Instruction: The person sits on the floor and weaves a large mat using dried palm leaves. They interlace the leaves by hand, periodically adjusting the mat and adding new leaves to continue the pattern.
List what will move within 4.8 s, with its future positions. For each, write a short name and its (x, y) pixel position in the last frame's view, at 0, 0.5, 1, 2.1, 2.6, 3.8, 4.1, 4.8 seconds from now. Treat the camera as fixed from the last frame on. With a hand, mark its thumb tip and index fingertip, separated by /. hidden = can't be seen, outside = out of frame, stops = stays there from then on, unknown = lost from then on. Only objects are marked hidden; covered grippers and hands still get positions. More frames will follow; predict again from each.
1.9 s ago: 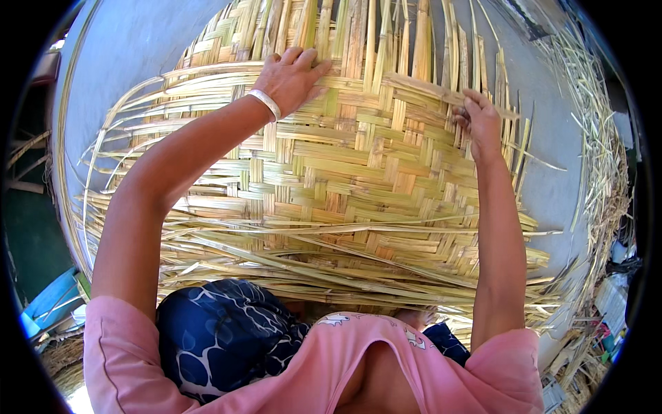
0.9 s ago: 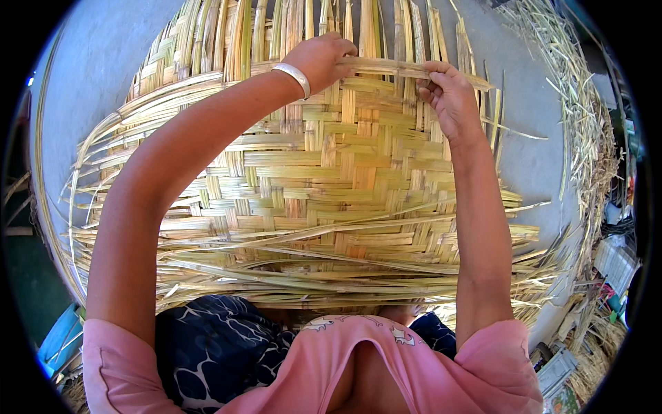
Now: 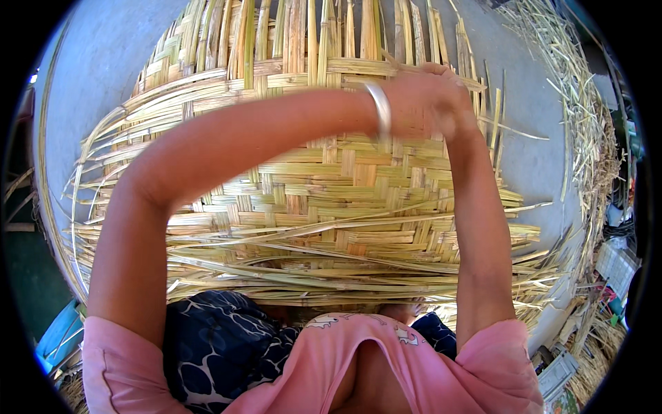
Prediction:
flat tan palm leaf strip: (362, 67) (376, 64) (356, 40) (342, 32) (365, 52) (435, 82) (444, 84) (434, 52)
left hand: (442, 126)/(443, 118) (366, 72)/(350, 58) (359, 51)/(344, 49) (347, 48)/(339, 45) (360, 62)/(348, 63) (422, 82)/(425, 66) (432, 85)/(421, 75) (428, 64)/(417, 60)
right hand: (432, 73)/(428, 65) (445, 76)/(442, 68) (408, 50)/(400, 47) (381, 48)/(390, 49) (418, 32)/(413, 27) (470, 88)/(468, 79) (477, 93)/(479, 88) (458, 32)/(451, 42)

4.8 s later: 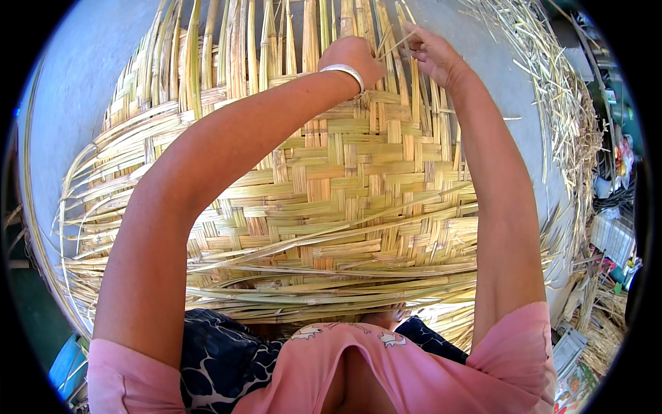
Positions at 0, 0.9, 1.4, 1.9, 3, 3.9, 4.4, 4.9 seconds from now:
flat tan palm leaf strip: (382, 52) (377, 41) (377, 46) (382, 59) (254, 112) hidden hidden hidden
long pale tapered palm leaf strip: (129, 121) (129, 121) (129, 121) (129, 121) (129, 121) (93, 143) (65, 173) (27, 196)
left hand: (376, 65)/(366, 63) (373, 61)/(367, 63) (379, 70)/(364, 67) (379, 67)/(370, 68) (336, 125)/(343, 108) (98, 127)/(103, 130) (58, 162)/(65, 160) unknown
right hand: (405, 26)/(402, 38) (398, 23)/(397, 34) (397, 39)/(395, 38) (401, 42)/(395, 40) (325, 89)/(337, 56) (270, 113)/(267, 84) (266, 115)/(260, 84) (265, 117)/(259, 86)

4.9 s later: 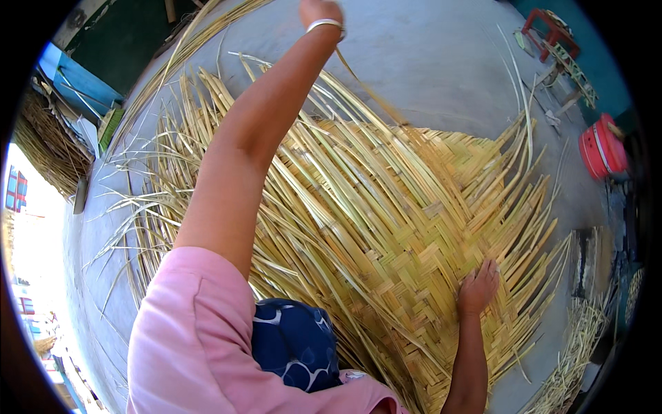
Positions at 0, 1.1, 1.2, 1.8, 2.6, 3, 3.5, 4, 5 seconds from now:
long pale tapered palm leaf strip: (321, 26) (465, 260) (463, 260) (461, 257) (411, 276) (412, 276) (415, 272) (418, 269) (426, 268)
left hand: (339, 4)/(333, 0) (484, 302)/(469, 304) (482, 302)/(468, 304) (470, 281)/(463, 293) (412, 302)/(412, 297) (415, 305)/(411, 296) (418, 303)/(418, 296) (425, 303)/(420, 297) (424, 298)/(425, 291)
right hand: (474, 273)/(490, 259) (506, 310)/(502, 296) (505, 309)/(501, 295) (490, 309)/(485, 293) (424, 316)/(426, 316) (426, 317)/(427, 318) (428, 313)/(432, 314) (435, 315)/(436, 314) (440, 308)/(442, 312)

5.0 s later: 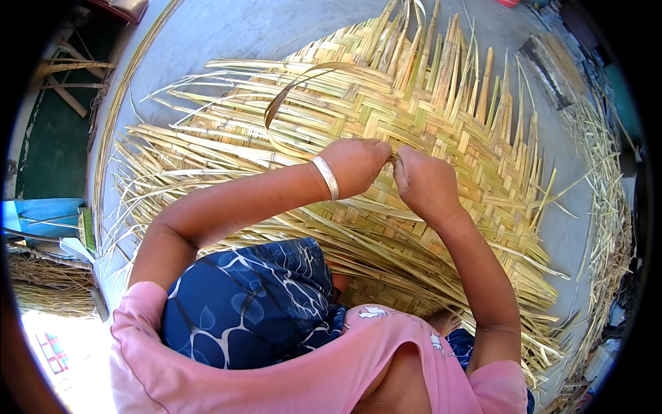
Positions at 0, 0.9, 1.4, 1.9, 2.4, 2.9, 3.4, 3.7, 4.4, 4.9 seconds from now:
long pale tapered palm leaf strip: (393, 157) (325, 117) (379, 106) (371, 106) (349, 97) (371, 139) (375, 146) (365, 126) (362, 106) (446, 67)
left hand: (378, 163)/(375, 158) (345, 134)/(340, 79) (337, 94)/(356, 88) (336, 87)/(350, 83) (273, 79)/(282, 73) (347, 122)/(354, 130) (365, 129)/(369, 136) (340, 106)/(340, 108) (327, 74)/(328, 78) (418, 80)/(415, 78)
right hand: (399, 162)/(405, 165) (339, 136)/(341, 128) (415, 104)/(426, 111) (401, 112)/(411, 114) (430, 121)/(441, 125) (400, 154)/(413, 162) (392, 154)/(399, 166) (418, 151)/(425, 159) (438, 176)/(440, 177) (466, 127)/(465, 125)

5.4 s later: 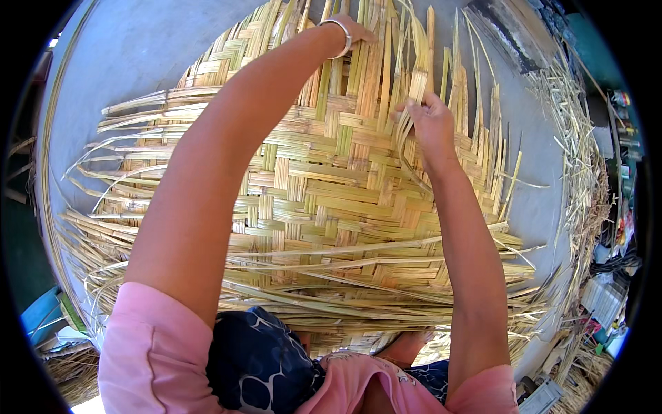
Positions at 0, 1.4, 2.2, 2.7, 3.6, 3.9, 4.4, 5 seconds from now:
long pale tapered palm leaf strip: (419, 79) (341, 51) (328, 70) (340, 70) (344, 77) (338, 74) (326, 89) (298, 72)
left hand: (374, 40)/(355, 44) (317, 28)/(313, 30) (309, 67)/(312, 80) (331, 60)/(322, 52) (340, 76)/(326, 70) (322, 69)/(308, 64) (308, 83)/(289, 80) (294, 52)/(284, 41)
right hand: (411, 101)/(407, 103) (392, 86)/(397, 93) (403, 80)/(402, 84) (403, 74)/(400, 73) (397, 83)/(412, 89) (397, 88)/(410, 92) (388, 101)/(400, 101) (313, 83)/(322, 78)

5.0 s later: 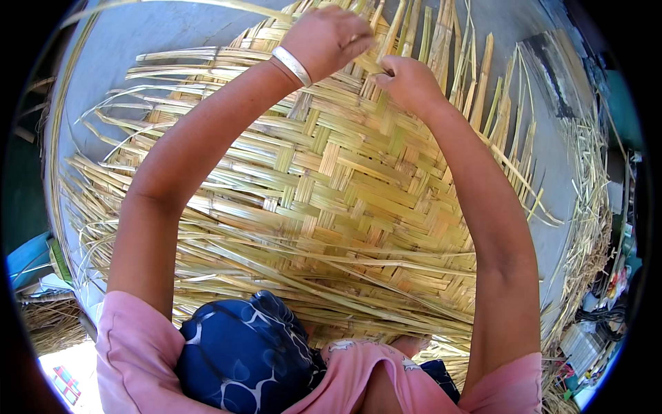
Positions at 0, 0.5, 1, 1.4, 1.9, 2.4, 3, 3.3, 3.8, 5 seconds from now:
long pale tapered palm leaf strip: (367, 63) (406, 50) (410, 50) (410, 54) (407, 61) (401, 69) (397, 66) (395, 63) (381, 86) (349, 81)
left hand: (374, 44)/(366, 29) (370, 43)/(359, 39) (392, 47)/(379, 42) (387, 62)/(377, 56) (381, 59)/(383, 49) (381, 49)/(390, 48) (378, 44)/(387, 46) (383, 45)/(390, 45) (342, 6)/(355, 11) (316, 70)/(319, 75)
right hand: (376, 78)/(384, 75) (392, 70)/(403, 83) (393, 70)/(403, 83) (393, 69)/(401, 81) (388, 73)/(393, 79) (387, 82)/(391, 72) (386, 78)/(386, 71) (382, 83)/(378, 74) (383, 83)/(379, 73) (394, 100)/(387, 84)

